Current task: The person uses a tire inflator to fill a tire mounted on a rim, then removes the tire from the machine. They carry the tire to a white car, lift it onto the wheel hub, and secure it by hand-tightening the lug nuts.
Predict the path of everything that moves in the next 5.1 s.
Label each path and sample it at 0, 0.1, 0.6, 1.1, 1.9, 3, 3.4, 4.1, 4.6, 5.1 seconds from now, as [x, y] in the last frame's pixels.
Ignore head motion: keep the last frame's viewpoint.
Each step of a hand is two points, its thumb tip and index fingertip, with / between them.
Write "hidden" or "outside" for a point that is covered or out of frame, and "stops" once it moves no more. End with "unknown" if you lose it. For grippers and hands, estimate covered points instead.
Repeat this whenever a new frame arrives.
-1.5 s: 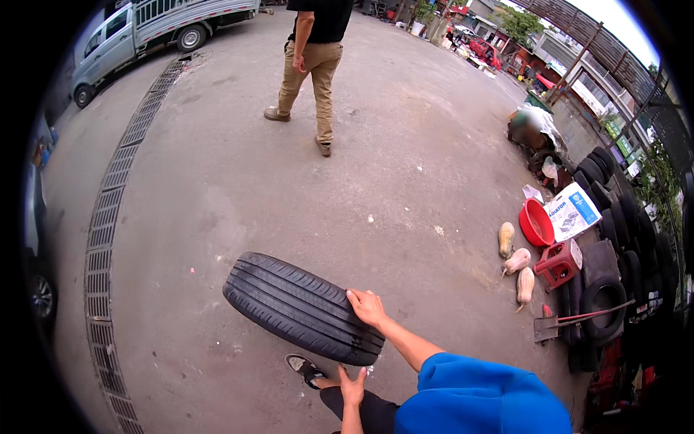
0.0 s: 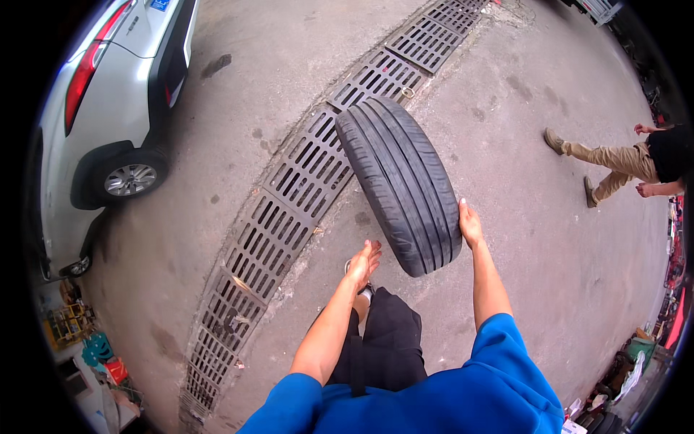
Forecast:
car tire on silver alloy rim: [398, 184] [385, 155] [320, 41] [288, 4] outside outside outside outside outside outside
left hand: [367, 243]/[377, 246] [357, 206]/[367, 212] [289, 74]/[300, 85] [263, 17]/[270, 28] outside/[251, 5] outside outside outside outside outside
right hand: [461, 201]/[455, 210] [449, 162]/[443, 170] [356, 39]/[358, 50] outside/[318, 5] outside outside outside outside outside outside

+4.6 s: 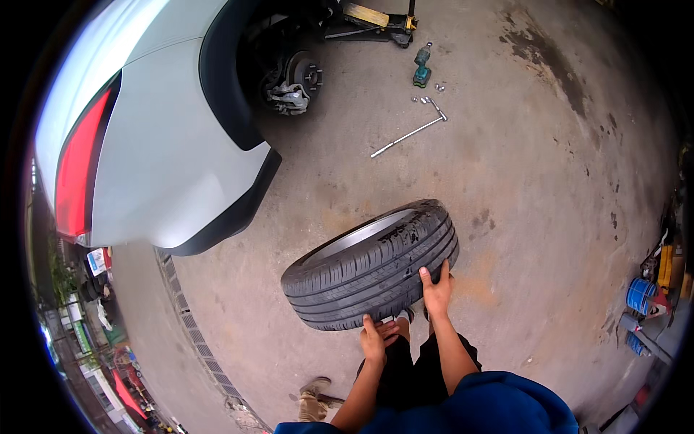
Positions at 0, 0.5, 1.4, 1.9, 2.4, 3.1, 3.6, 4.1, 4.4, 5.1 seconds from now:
car tire on silver alloy rim: [371, 266] [346, 230] [359, 108] [353, 61] [338, 33] [336, 41] [335, 53] [336, 71] stops
left hand: [365, 315]/[377, 322] [351, 285]/[314, 275] [346, 140]/[315, 149] [332, 54]/[312, 61] [336, 18]/[325, 18] [470, 160]/[472, 171] [378, 93]/[360, 95] [368, 69]/[347, 72] [353, 66]/[341, 74] [349, 55]/[342, 62]
right hand: [421, 269]/[447, 261] [368, 313]/[385, 274] [386, 83]/[391, 103] [374, 83]/[385, 95] [358, 19]/[369, 47] [339, 19]/[354, 45] [340, 17]/[349, 45] [353, 24]/[351, 36] [361, 51]/[361, 57] [376, 108]/[371, 100]

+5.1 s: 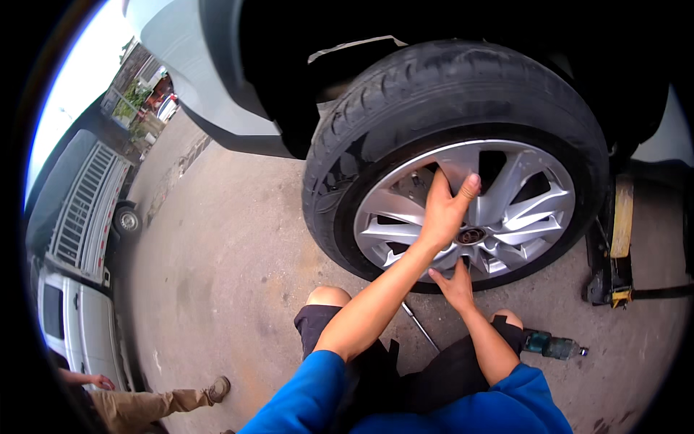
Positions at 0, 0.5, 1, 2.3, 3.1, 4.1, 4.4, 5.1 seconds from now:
car tire on silver alloy rim: [455, 174] [467, 187] [466, 182] [473, 184] [467, 180] [470, 181] [467, 178] [458, 173]
left hand: [480, 175]/[471, 171] [465, 150]/[476, 164] [490, 150]/[491, 173] [476, 126]/[485, 137] [480, 129]/[486, 136] [448, 116]/[462, 128] [430, 130]/[454, 137] [430, 139]/[444, 131]
right hand: [433, 269]/[456, 257] [426, 250]/[434, 244] [430, 253]/[439, 247] [426, 240]/[433, 239] [431, 228]/[439, 226] [434, 224]/[441, 224] [435, 224]/[440, 223] [424, 227]/[429, 224]

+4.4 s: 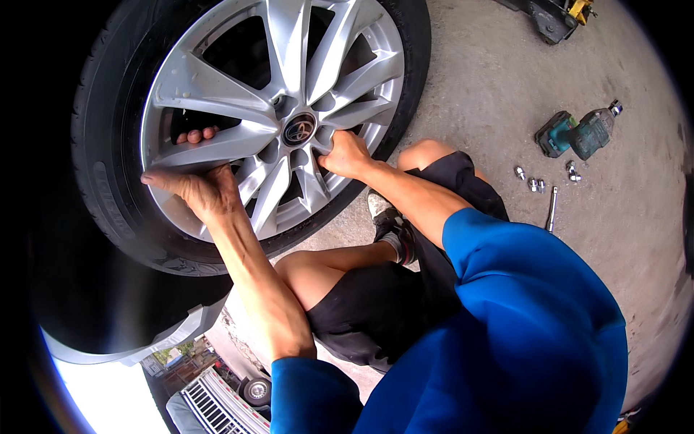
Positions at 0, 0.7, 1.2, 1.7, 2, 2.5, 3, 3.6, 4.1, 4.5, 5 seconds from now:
car tire on silver alloy rim: [260, 114] [258, 120] [289, 134] [306, 125] [301, 130] [284, 122] [284, 117] [291, 120] [260, 105] stops
chrome wrench socket: [615, 107] [615, 107] [615, 107] [615, 107] [615, 107] [615, 107] [616, 103] [636, 102] [551, 121] [479, 143] [411, 167]
chrome lug nut: [519, 173] [519, 173] [519, 173] [519, 173] [519, 173] [519, 173] [519, 173] [519, 173] [528, 183] [415, 177] [399, 167]
left hand: [142, 190]/[184, 135] [147, 194]/[183, 141] [265, 196]/[257, 187] [381, 184]/[380, 178] [382, 174]/[381, 169] [383, 166]/[381, 160] [386, 166]/[381, 163] [390, 161]/[386, 160] [394, 161]/[388, 161] [402, 176]/[400, 158] [396, 170]/[396, 154]
right hand: [323, 159]/[331, 149] [321, 173]/[326, 162] [315, 172]/[319, 157] [323, 169]/[325, 153] [324, 170]/[327, 159] [541, 163]/[528, 169] [608, 94]/[604, 100] [631, 89]/[632, 89] [522, 181]/[533, 183] [420, 168]/[420, 173] [408, 170]/[409, 157]

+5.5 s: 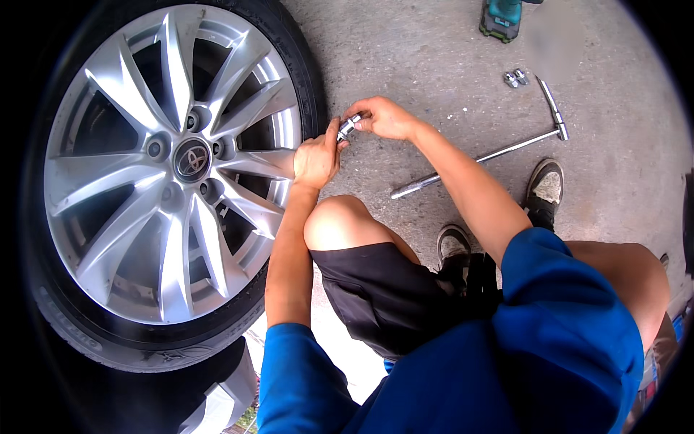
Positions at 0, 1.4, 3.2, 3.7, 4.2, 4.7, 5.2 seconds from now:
car tire on silver alloy rim: [179, 165] [168, 169] [191, 180] [196, 155] [192, 164] [181, 163] [181, 159]
chrome wrench socket: [354, 120] [166, 147] [166, 161] [171, 138] [167, 149] [159, 157] [166, 143]
left hand: [345, 142]/[335, 119] [350, 140]/[341, 129] [347, 140]/[338, 137] [353, 132]/[343, 121] [341, 145]/[334, 148] [344, 141]/[335, 144] [345, 139]/[337, 141]
right hand: [355, 126]/[345, 118] [166, 160]/[174, 140] [168, 152]/[181, 132] [180, 131]/[209, 112] [175, 157]/[179, 128] [161, 169]/[162, 135] [175, 140]/[182, 117]

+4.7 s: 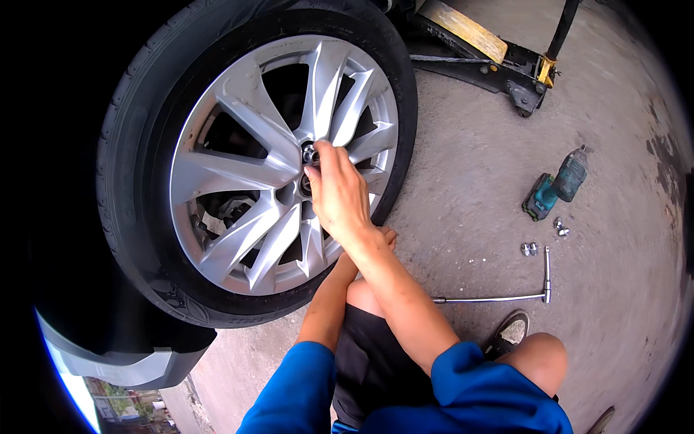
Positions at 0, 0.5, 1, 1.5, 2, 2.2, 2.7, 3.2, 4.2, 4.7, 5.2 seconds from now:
car tire on silver alloy rim: [271, 163] [274, 160] [270, 162] [266, 161] [269, 163] [266, 159] [274, 183] [305, 158] [301, 180] [299, 183] [291, 191]
chrome wrench socket: [311, 155] [316, 150] [313, 147] [306, 150] [305, 149] [306, 148] [310, 151] [331, 142] [322, 138] [318, 148] [321, 143]
right hand: [303, 164]/[322, 144] [320, 154]/[334, 145] [311, 152]/[322, 155] [309, 145]/[317, 171] [309, 147]/[321, 173] [312, 139]/[313, 167] [314, 142]/[313, 178] [325, 135]/[329, 156] [323, 131]/[320, 152] [312, 142]/[322, 163] [323, 138]/[318, 160]

